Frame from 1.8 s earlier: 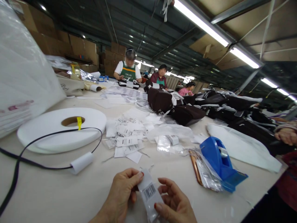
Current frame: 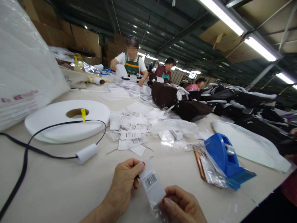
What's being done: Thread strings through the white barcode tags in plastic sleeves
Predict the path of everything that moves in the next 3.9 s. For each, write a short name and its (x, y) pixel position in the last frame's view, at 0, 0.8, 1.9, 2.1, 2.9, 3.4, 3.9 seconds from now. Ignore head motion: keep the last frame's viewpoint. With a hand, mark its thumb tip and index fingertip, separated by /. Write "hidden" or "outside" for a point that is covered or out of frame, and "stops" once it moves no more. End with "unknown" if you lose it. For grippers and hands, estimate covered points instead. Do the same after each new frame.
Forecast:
white barcode tag in clear plastic sleeve with string: (152, 184) (155, 191) (158, 194) (158, 196) (159, 202) (160, 203) (162, 200)
left hand: (146, 163)/(144, 170) (151, 169)/(150, 178) (152, 175)/(148, 182) (154, 173)/(151, 180) (154, 173)/(151, 178) (154, 175)/(150, 180) (150, 166)/(147, 172)
right hand: (165, 200)/(160, 198) (152, 189)/(156, 182) (154, 171)/(156, 177) (155, 170)/(156, 177) (158, 175)/(158, 182) (159, 171)/(160, 178) (162, 172)/(162, 178)

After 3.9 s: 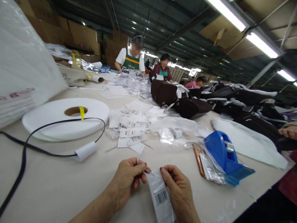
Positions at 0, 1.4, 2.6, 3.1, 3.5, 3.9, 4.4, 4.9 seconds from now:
white barcode tag in clear plastic sleeve with string: (161, 198) (175, 217) (161, 205) (155, 200) (153, 201) (153, 204) (150, 202) (152, 200)
left hand: (149, 164)/(147, 170) (148, 183)/(152, 190) (166, 184)/(159, 190) (155, 179)/(150, 179) (155, 177)/(151, 180) (161, 180)/(155, 182) (159, 179)/(155, 182) (164, 183)/(161, 185)
right hand: (161, 169)/(161, 175) (172, 187)/(172, 191) (164, 180)/(162, 180) (159, 206)/(159, 189) unknown

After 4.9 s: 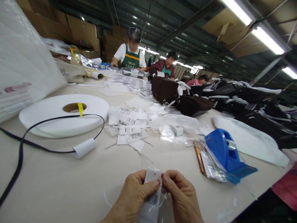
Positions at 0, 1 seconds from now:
right hand: (164, 175)/(164, 184) (163, 186)/(164, 179)

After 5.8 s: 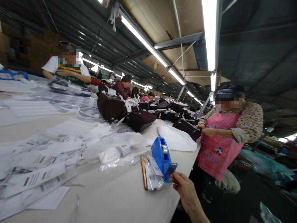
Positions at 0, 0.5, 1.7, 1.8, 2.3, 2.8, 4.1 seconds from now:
right hand: (173, 171)/(172, 175) (146, 210)/(147, 217) outside outside outside outside outside

